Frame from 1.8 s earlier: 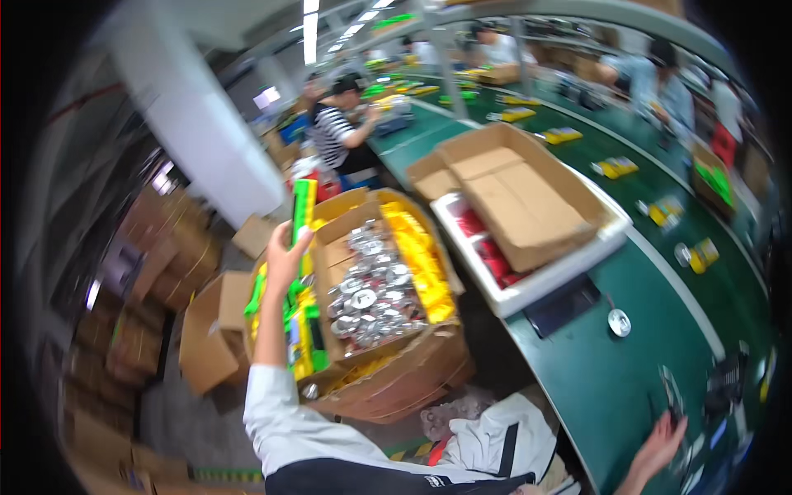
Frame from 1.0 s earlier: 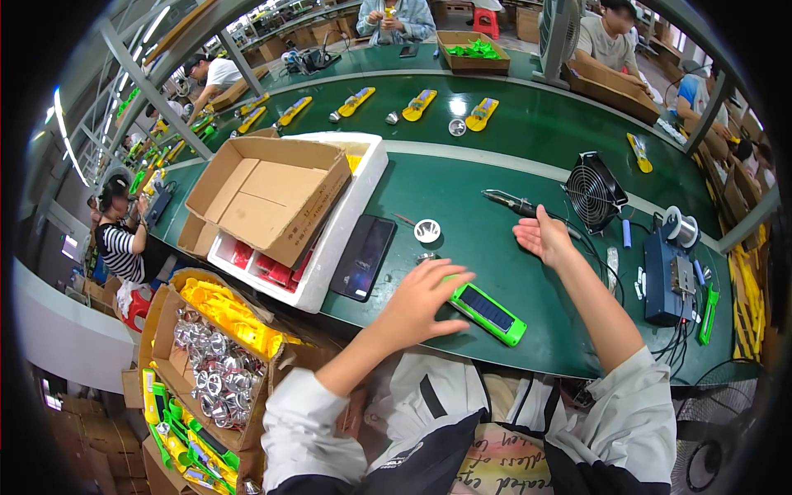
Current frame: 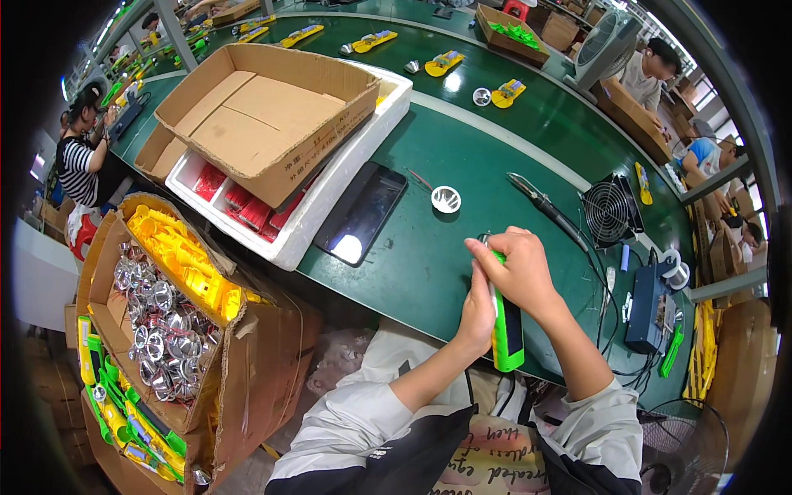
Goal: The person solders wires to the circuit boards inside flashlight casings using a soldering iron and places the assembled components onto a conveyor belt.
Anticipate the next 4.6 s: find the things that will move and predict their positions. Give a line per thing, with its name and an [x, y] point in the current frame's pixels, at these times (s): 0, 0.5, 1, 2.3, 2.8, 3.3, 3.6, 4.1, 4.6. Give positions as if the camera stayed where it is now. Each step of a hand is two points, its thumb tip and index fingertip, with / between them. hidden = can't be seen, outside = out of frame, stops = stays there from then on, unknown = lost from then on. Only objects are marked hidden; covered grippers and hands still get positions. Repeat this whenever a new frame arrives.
green flashlight casing half with solar panel: [507, 316] [512, 322] [513, 322] [522, 291] [518, 283] [513, 291] [517, 285] [497, 310] [489, 311]
yellow casing half with battery and circuit board: [495, 332] [498, 340] [499, 340] [498, 297] [501, 305] [489, 305] [497, 296] [514, 287] [502, 291]
silver reflector cup: [484, 238] [483, 244] [486, 244] [488, 236] [504, 233] [503, 233] [503, 231] [510, 230] [510, 230]
left hand: [469, 262]/[502, 256] [471, 273]/[500, 267] [472, 274]/[499, 266] [482, 272]/[478, 255] [476, 296]/[481, 265] [468, 287]/[466, 276] [463, 275]/[462, 259] [427, 338]/[421, 326] [453, 307]/[441, 295]
right hand: [477, 245]/[500, 260] [480, 247]/[497, 268] [481, 250]/[496, 268] [493, 253]/[502, 236] [529, 321]/[534, 311] [520, 326]/[535, 305] [524, 321]/[544, 297] [543, 343]/[557, 318] [528, 302]/[526, 292]

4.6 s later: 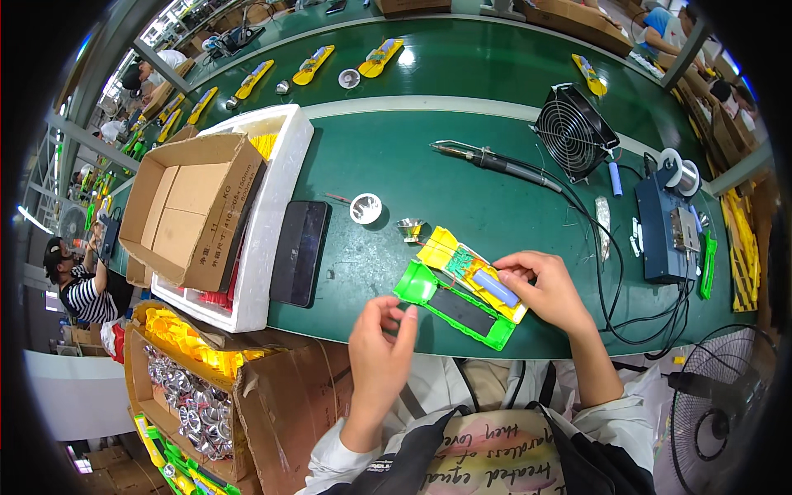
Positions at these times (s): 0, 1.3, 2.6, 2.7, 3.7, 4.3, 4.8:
green flashlight casing half with solar panel: [455, 307] [422, 339] [415, 260] stops
yellow casing half with battery and circuit board: [474, 273] [457, 307] [434, 304] [432, 303] [419, 303] stops
silver reflector cup: [410, 230] [410, 230] [478, 250] stops
soldering iron: [497, 163] [497, 163] [497, 163] [497, 163] [503, 169] [547, 149] [602, 263]
left hand: [413, 315]/[399, 305] [461, 311]/[451, 269] [420, 319]/[451, 285] [422, 318]/[451, 283] [508, 183]/[515, 172] [563, 190]/[584, 184] [483, 246]/[474, 228]
right hand: [505, 278]/[501, 266] [471, 353]/[478, 319] [450, 385]/[443, 344] [459, 385]/[449, 347] [543, 225]/[535, 214] [607, 186]/[571, 164] [670, 299]/[620, 266]

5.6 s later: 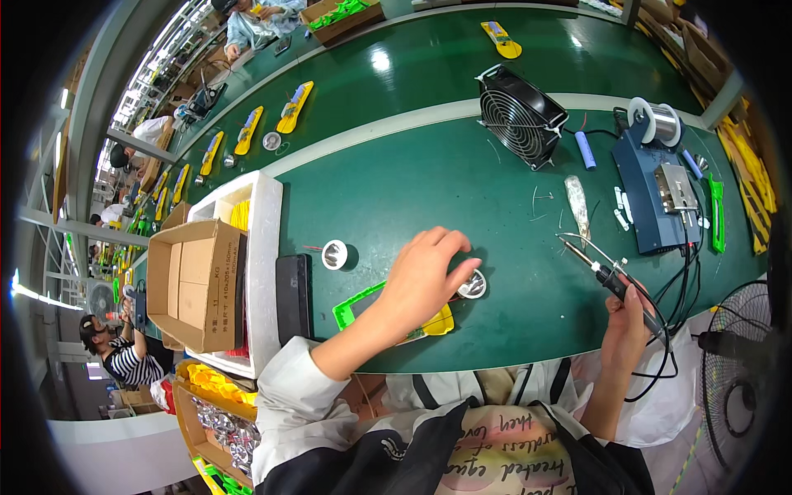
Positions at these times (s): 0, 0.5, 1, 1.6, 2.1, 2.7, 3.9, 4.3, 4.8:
silver reflector cup: [471, 285] [471, 283] [471, 284] [470, 320] [483, 323] stops
soldering iron: [611, 282] [604, 266] [506, 193] [552, 224] [561, 231] [551, 235] [554, 276] [553, 273] [553, 284]
left hand: [471, 266]/[466, 254] [461, 320]/[457, 312] [456, 310]/[447, 301] [475, 340]/[480, 326] [471, 342]/[472, 326] [454, 321]/[452, 310] [460, 327]/[458, 317] stops
right hand: [637, 288]/[629, 274] [615, 278]/[619, 256] [529, 188]/[531, 184] [575, 223]/[573, 214] [592, 231]/[585, 222] [575, 236]/[573, 225] [573, 275]/[589, 264] [574, 267]/[587, 259] [575, 281]/[588, 269]

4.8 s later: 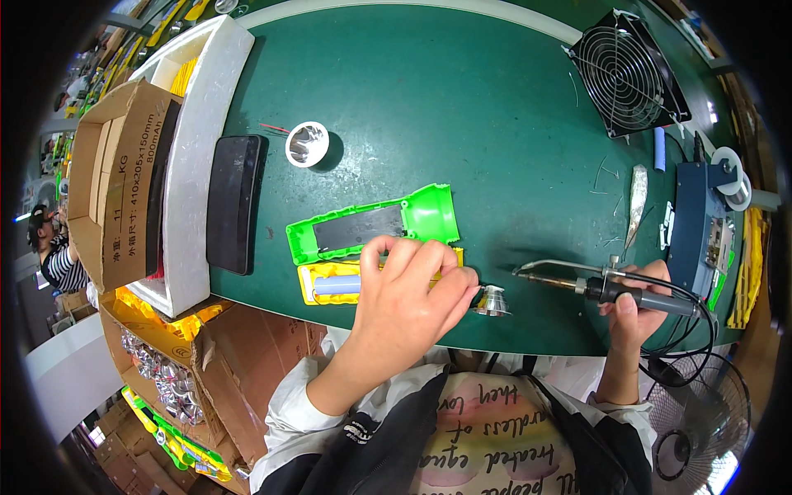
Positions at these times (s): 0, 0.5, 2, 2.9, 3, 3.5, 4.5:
soldering iron: [604, 290] [596, 307] [610, 291] [584, 310] [583, 310] [583, 305] [609, 279]
left hand: [464, 287]/[466, 283] [464, 290]/[465, 285] [465, 288]/[463, 284] [462, 291]/[464, 290] [462, 291]/[464, 289] [462, 288]/[464, 287] [463, 310]/[466, 305]
right hand: [620, 293]/[630, 280] [601, 319]/[619, 299] [626, 317]/[636, 297] [588, 325]/[610, 302] [586, 326]/[609, 302] [586, 321]/[608, 297] [626, 296]/[640, 272]

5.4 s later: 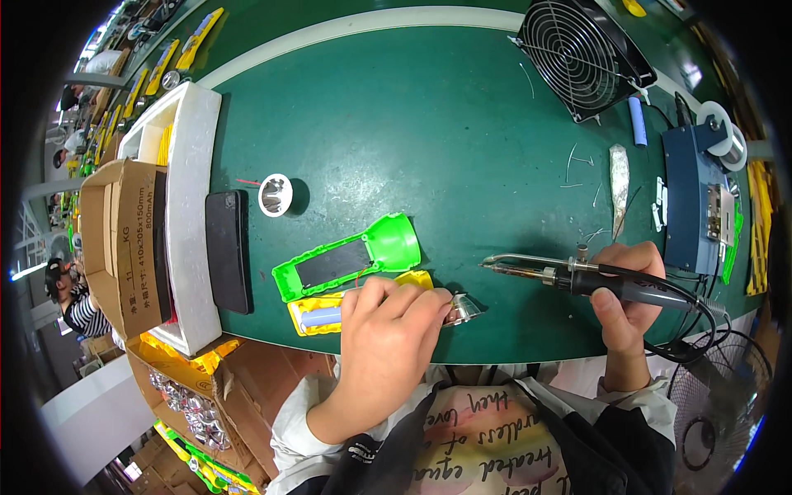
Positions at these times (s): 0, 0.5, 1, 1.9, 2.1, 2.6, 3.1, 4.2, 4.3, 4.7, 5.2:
soldering iron: [587, 278] [573, 287] [569, 299] [566, 302] [559, 305] [555, 258] [589, 221] [640, 201] [636, 202] [645, 197] [657, 215]
yellow casing half with battery and circuit board: hidden hidden hidden hidden hidden hidden outside outside outside outside [457, 129]
left hand: [439, 312]/[442, 300] [436, 315]/[437, 307] [436, 319]/[436, 317] [444, 324]/[443, 317] [446, 324]/[443, 316] [446, 319]/[445, 312] [465, 323]/[446, 301] [402, 13]/[378, 8] outside outside/[383, 5] [374, 152]/[359, 157]
right hand: [592, 293]/[613, 272] [576, 302]/[600, 278] [569, 316]/[591, 287] [566, 322]/[588, 289] [563, 320]/[583, 291] [563, 283]/[580, 249] [592, 230]/[605, 214] [644, 204]/[648, 194] [639, 208]/[644, 195] [650, 199]/[653, 190] [672, 224]/[673, 213]

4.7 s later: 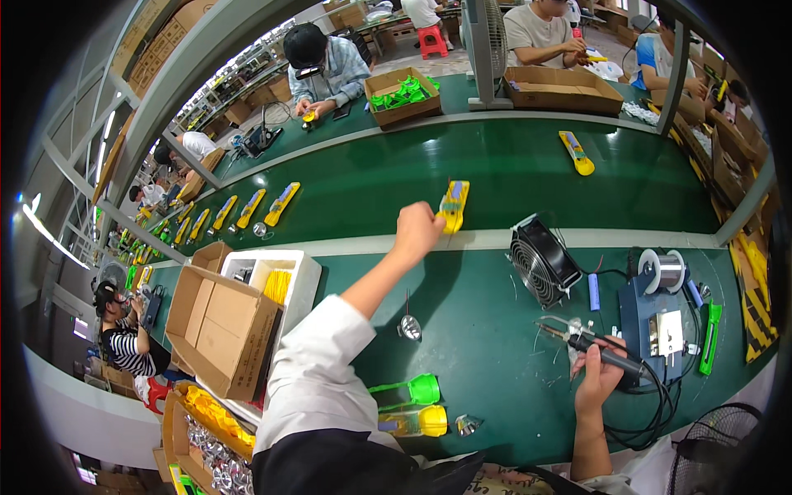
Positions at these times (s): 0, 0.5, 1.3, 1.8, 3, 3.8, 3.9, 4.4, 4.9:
soldering iron: [590, 345] [593, 356] [579, 358] [578, 356] [644, 427] [582, 362] [583, 360] [584, 361] [666, 429]
silver reflector cup with red lead: [410, 328] [410, 328] [399, 346] [407, 359] stops
yellow casing half with battery and circuit board: [453, 207] [466, 325] stops
left hand: [437, 219]/[430, 223] [418, 335]/[409, 337] [404, 315]/[406, 314] [430, 353]/[431, 350] [433, 361]/[431, 359] [436, 360]/[433, 360] [436, 361]/[434, 360] [436, 360]/[433, 359] [434, 355]/[432, 354]
right hand: [593, 346]/[598, 338] [604, 358]/[609, 350] [587, 354]/[595, 352] [586, 352]/[592, 350] [652, 431]/[655, 433] [587, 361]/[597, 361] [587, 359]/[598, 361] [590, 358]/[597, 359] [671, 436]/[674, 434]

